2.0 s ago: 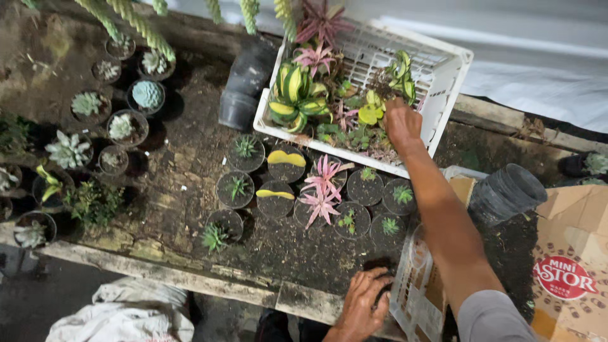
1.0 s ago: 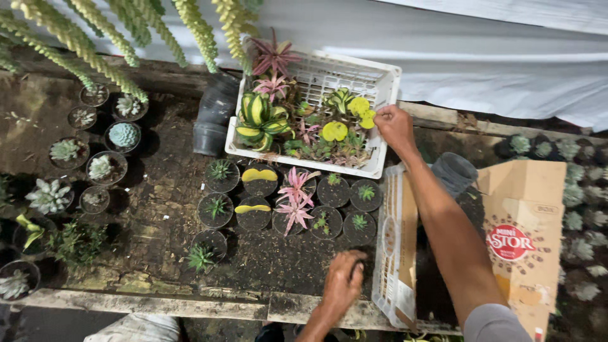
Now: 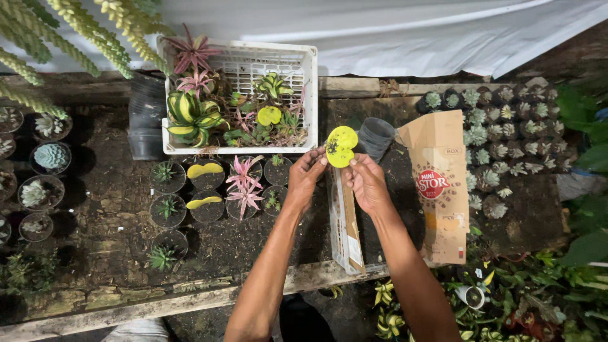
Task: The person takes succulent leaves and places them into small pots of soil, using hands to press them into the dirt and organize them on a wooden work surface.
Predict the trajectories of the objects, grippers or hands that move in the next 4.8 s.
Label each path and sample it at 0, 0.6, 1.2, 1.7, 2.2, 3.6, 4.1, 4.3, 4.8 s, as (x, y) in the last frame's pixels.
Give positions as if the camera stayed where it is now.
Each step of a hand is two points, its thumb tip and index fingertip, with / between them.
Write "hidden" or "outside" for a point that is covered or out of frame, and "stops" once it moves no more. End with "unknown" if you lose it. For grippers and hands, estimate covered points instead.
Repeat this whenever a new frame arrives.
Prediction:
yellow heart-shaped leaf: (341, 146) (405, 184) (431, 224) (405, 200) (399, 207) (403, 214) (408, 225) (416, 233) (420, 229)
left hand: (326, 158)/(324, 147) (388, 187)/(383, 180) (419, 218)/(418, 217) (394, 205)/(391, 207) (388, 211)/(383, 213) (393, 216)/(389, 217) (395, 225)/(390, 227) (401, 230)/(395, 233) (408, 225)/(402, 227)
right hand: (350, 160)/(351, 158) (412, 202)/(414, 199) (452, 223)/(446, 215) (438, 232)/(457, 211) (416, 238)/(440, 219) (420, 242)/(441, 223) (421, 270)/(447, 247) (446, 281)/(482, 263) (448, 282)/(483, 263)

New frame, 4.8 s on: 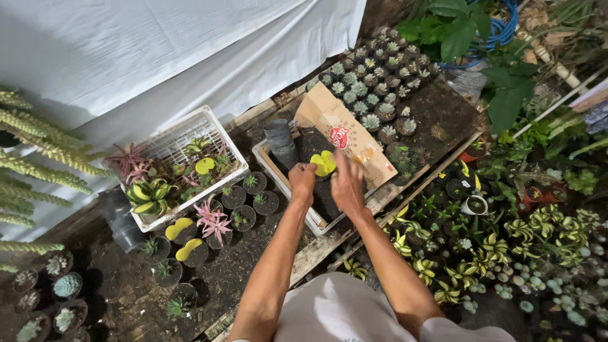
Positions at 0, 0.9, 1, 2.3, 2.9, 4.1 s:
yellow heart-shaped leaf: (323, 163) (320, 155) (324, 155) (315, 153) (308, 148) (313, 153)
left hand: (314, 166)/(311, 170) (312, 158)/(310, 162) (313, 158)/(310, 162) (303, 156)/(303, 159) (301, 152)/(298, 155) (307, 156)/(306, 157)
right hand: (336, 176)/(337, 149) (337, 175)/(332, 144) (341, 172)/(343, 140) (331, 169)/(328, 136) (329, 176)/(329, 147) (324, 168)/(311, 138)

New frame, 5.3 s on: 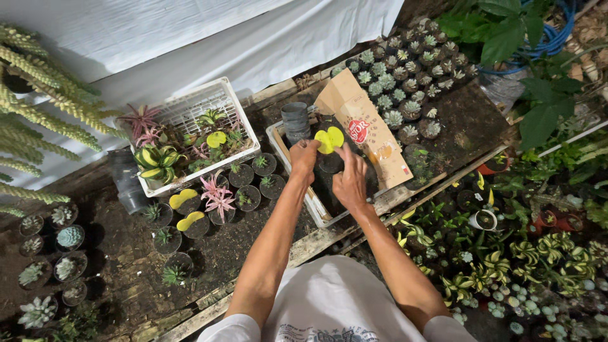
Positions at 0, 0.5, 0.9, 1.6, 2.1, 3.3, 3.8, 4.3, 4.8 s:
yellow heart-shaped leaf: (329, 140) (330, 142) (330, 145) (334, 147) (329, 142) (325, 142) (330, 134) (346, 129) (342, 132)
left hand: (319, 143)/(315, 146) (322, 145)/(319, 148) (323, 147)/(320, 149) (324, 148)/(322, 151) (318, 145)/(315, 148) (316, 145)/(314, 147) (324, 140)/(322, 143) (327, 148)/(320, 135) (332, 140)/(327, 134)
right hand: (342, 176)/(346, 144) (340, 169)/(342, 137) (342, 160)/(339, 127) (345, 163)/(347, 129) (340, 177)/(339, 148) (325, 164)/(337, 138) (338, 147)/(341, 129) (348, 138)/(361, 130) (344, 142)/(351, 134)

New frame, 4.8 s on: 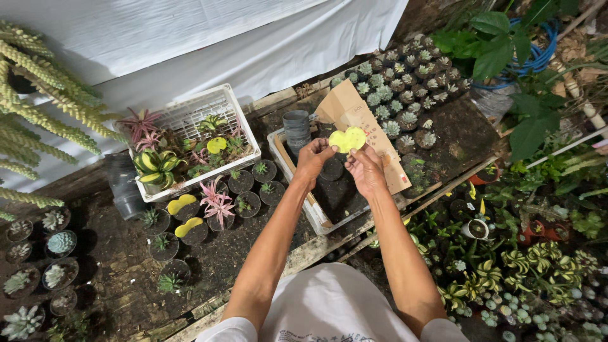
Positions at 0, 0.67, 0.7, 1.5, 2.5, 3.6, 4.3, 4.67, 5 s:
yellow heart-shaped leaf: (347, 140) (339, 140) (338, 139) (336, 143) (349, 145) (342, 144) (330, 144) (324, 148) (325, 159)
left hand: (337, 147)/(332, 142) (331, 146)/(328, 144) (331, 146)/(327, 144) (329, 147)/(326, 146) (342, 149)/(334, 141) (338, 151)/(339, 150) (325, 153)/(326, 153) (317, 153)/(318, 154) (319, 159)/(318, 159)
right hand: (350, 150)/(356, 142) (344, 167)/(346, 144) (344, 166)/(346, 144) (356, 161)/(353, 138) (353, 154)/(357, 153) (351, 164)/(344, 134) (343, 165)/(331, 139) (354, 155)/(354, 140) (354, 152)/(356, 152)

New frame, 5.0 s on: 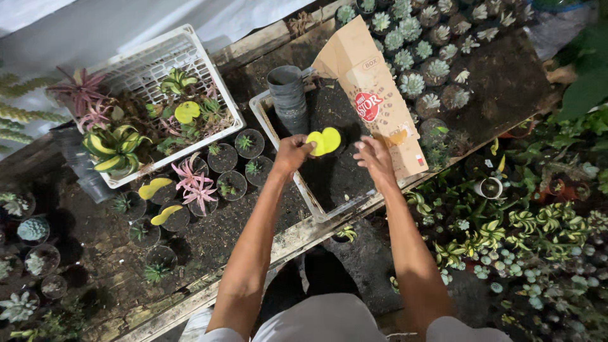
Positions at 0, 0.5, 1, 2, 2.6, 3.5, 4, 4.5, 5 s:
yellow heart-shaped leaf: (323, 142) (343, 127) (338, 129) (363, 134) (376, 167) (340, 176) (330, 176) (322, 170) (315, 153)
small black pot of soil: (330, 143) (330, 143) (331, 144) (340, 154) (366, 223) (340, 219) (330, 206) (323, 190) (314, 176)
left hand: (316, 143)/(315, 142) (332, 128)/(330, 121) (314, 137)/(314, 139) (317, 140)/(318, 134) (333, 193)/(337, 166) (337, 197)/(330, 180) (328, 188)/(321, 169) (323, 177)/(314, 159) (313, 163)/(302, 143)
right hand: (360, 143)/(363, 137) (352, 132)/(353, 128) (345, 132)/(345, 131) (375, 142)/(376, 135) (387, 178)/(392, 167) (352, 186)/(361, 172) (343, 190)/(351, 172) (332, 182)/(338, 165) (327, 161)/(328, 150)

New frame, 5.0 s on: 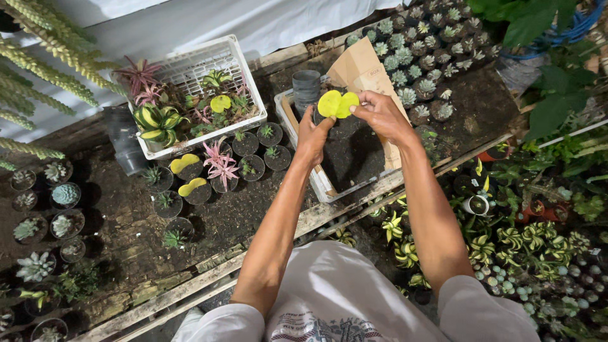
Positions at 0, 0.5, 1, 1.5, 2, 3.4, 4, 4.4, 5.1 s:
yellow heart-shaped leaf: (338, 105) (334, 107) (333, 110) (335, 105) (333, 96) (322, 91) (331, 103) (344, 102) (344, 99)
small black pot of soil: (337, 121) (334, 120) (332, 121) (334, 116) (334, 108) (323, 100) (333, 112) (344, 112) (345, 109)
left hand: (336, 114)/(327, 101) (333, 116)/(324, 105) (332, 119)/(324, 109) (333, 115)/(320, 94) (331, 103)/(319, 83) (322, 98)/(310, 84) (332, 110)/(320, 98) (346, 110)/(333, 99) (346, 108)/(334, 97)
right hand: (348, 109)/(348, 103) (347, 104)/(348, 99) (348, 108)/(346, 102) (351, 105)/(347, 99) (354, 94)/(351, 76) (318, 171)/(322, 167) (373, 101)/(372, 103) (367, 100)/(366, 100) (368, 100)/(366, 103)

